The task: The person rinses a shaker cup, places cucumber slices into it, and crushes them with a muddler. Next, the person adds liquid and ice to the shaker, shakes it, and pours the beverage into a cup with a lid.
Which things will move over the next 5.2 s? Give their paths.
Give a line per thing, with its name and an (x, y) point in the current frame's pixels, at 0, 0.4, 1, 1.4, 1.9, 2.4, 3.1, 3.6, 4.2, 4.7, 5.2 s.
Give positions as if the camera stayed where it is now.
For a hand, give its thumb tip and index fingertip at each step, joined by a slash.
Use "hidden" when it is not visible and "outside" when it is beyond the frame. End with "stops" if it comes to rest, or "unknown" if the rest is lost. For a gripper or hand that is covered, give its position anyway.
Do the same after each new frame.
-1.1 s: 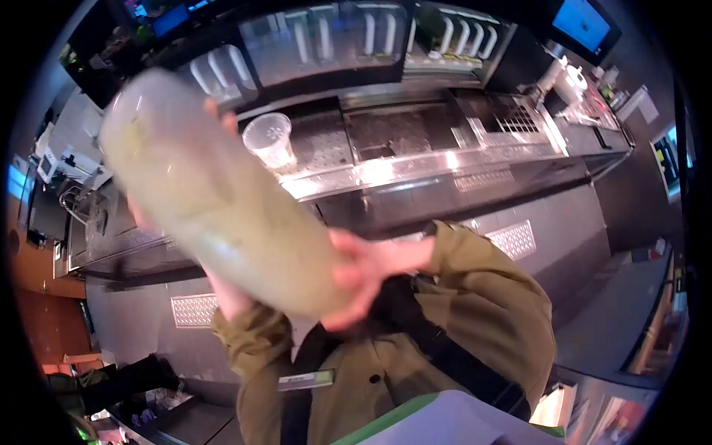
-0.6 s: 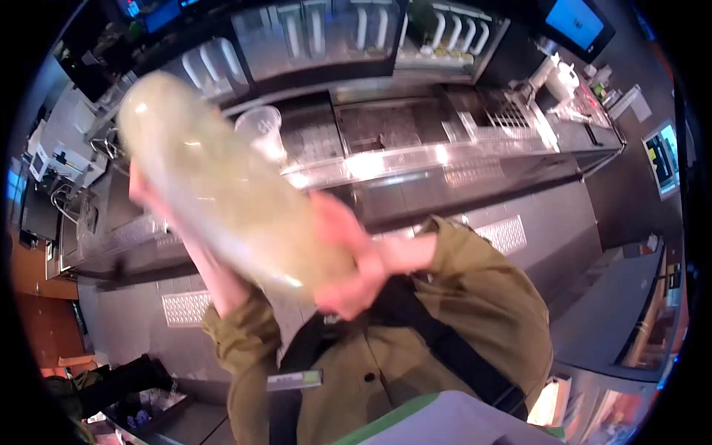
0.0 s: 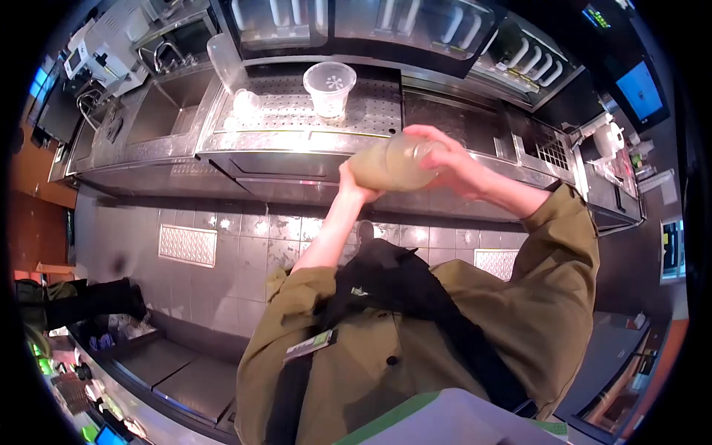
clear graduated shaker cup: (376, 168) (364, 113) (355, 102) (348, 105) (318, 103) (300, 90) (304, 84) (293, 86) (289, 84) stops
clear domed shaker strainer lid: (412, 159) (382, 97) (361, 81) (351, 90) (316, 88) (302, 55) (339, 52) (337, 62) stops
small clear shaker cap: (429, 156) (393, 87) (365, 62) (372, 11) (363, 91) (363, 91) (363, 91) hidden hidden hidden hidden
left hand: (354, 154)/(375, 146) (342, 124)/(359, 117) (382, 108)/(346, 85) (368, 112)/(328, 88) (336, 118)/(289, 84) (322, 97)/(289, 69) (304, 85)/(297, 62) (301, 80)/(304, 66) (299, 78)/(302, 65) (296, 77)/(302, 64) (300, 72)/(305, 67)
right hand: (424, 162)/(404, 135) (386, 70)/(371, 68) (367, 73)/(364, 54) (380, 26)/(368, 6) (367, 88)/(381, 69) (297, 48)/(294, 29) (349, 35)/(340, 43) (351, 46)/(345, 55) stops

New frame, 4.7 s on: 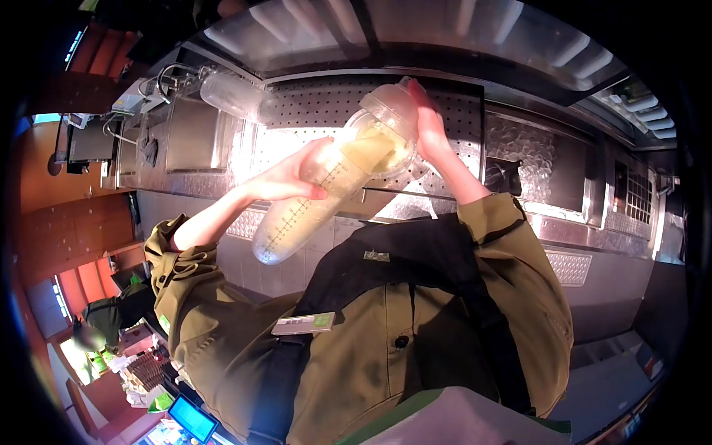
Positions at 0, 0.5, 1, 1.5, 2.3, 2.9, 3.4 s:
clear graduated shaker cup: (308, 202) (308, 204) (299, 209) (312, 211) (275, 301) (277, 351) (227, 370)
clear domed shaker strainer lid: (392, 108) (393, 106) (397, 104) (378, 108) (219, 297) (230, 356) (202, 373)
clear plastic serving cup: (383, 147) (383, 147) (383, 147) (383, 147) (376, 147) (361, 156) (212, 258)
left hand: (321, 197)/(331, 138) (325, 193)/(336, 144) (326, 163)/(340, 151) (325, 167)/(344, 145) (281, 317)/(222, 308) (270, 363)/(237, 366) (225, 378)/(211, 379)
right hand: (415, 83)/(401, 84) (415, 83)/(404, 84) (420, 83)/(408, 81) (401, 90)/(384, 85) (402, 168)/(400, 165) (398, 160)/(395, 156) (228, 252)/(230, 250)

